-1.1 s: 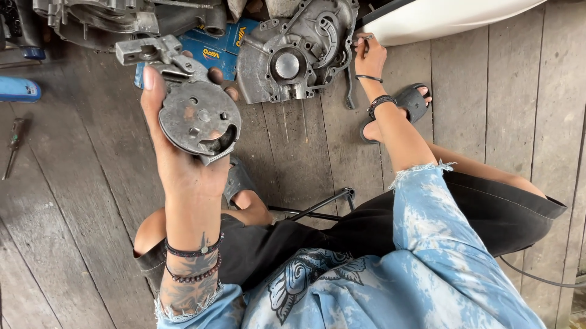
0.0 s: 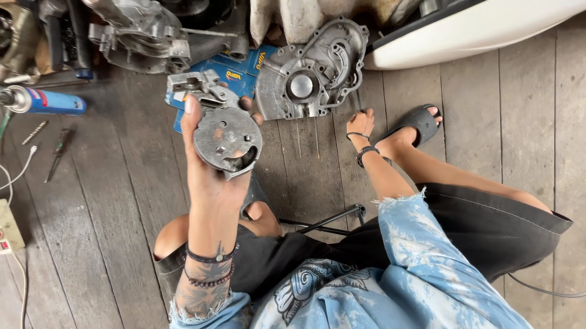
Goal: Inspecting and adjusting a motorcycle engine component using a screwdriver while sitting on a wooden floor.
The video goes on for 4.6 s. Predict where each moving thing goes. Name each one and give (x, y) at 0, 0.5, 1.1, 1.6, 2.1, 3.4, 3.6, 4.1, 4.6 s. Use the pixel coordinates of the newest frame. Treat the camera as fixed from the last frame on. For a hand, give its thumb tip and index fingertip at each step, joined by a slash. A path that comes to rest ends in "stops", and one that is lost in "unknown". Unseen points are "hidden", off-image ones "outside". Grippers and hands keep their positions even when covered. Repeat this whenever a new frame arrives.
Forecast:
round metal engine component with bracket: (223, 130) (237, 129) (226, 136) (261, 120) (272, 125) (273, 135) (271, 135) (276, 110) (278, 84)
flat dark metal tool: (357, 106) (361, 116) (386, 88) (391, 91) (329, 124) (333, 134) (346, 128) (333, 129) (329, 142)
left hand: (186, 100)/(217, 93) (201, 107)/(243, 92) (178, 122)/(226, 106) (232, 93)/(263, 77) (260, 93)/(270, 79) (273, 109)/(271, 72) (277, 111)/(269, 78) (270, 87)/(261, 61) (244, 48)/(289, 48)
right hand: (356, 115)/(356, 119) (355, 124)/(363, 122) (373, 86)/(357, 78) (382, 97)/(374, 89) (330, 122)/(328, 108) (311, 140)/(320, 134) (323, 131)/(330, 126) (326, 125)/(320, 120) (320, 138)/(318, 136)

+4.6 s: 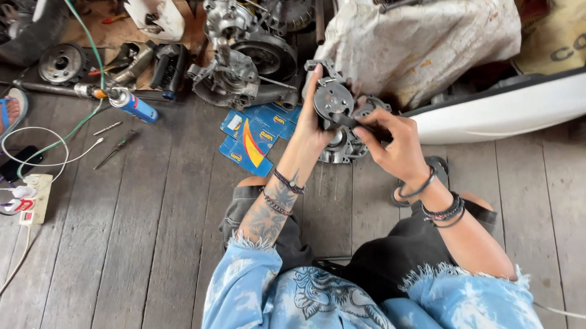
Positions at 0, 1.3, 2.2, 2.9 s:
round metal engine component with bracket: (331, 97) (313, 95) (317, 101) (315, 103)
left hand: (319, 67)/(344, 77) (292, 65)/(319, 73) (304, 73)/(321, 70) (301, 74)/(316, 70)
right hand: (358, 126)/(357, 124) (359, 130)/(362, 125) (345, 129)/(347, 124) (352, 123)/(356, 122)

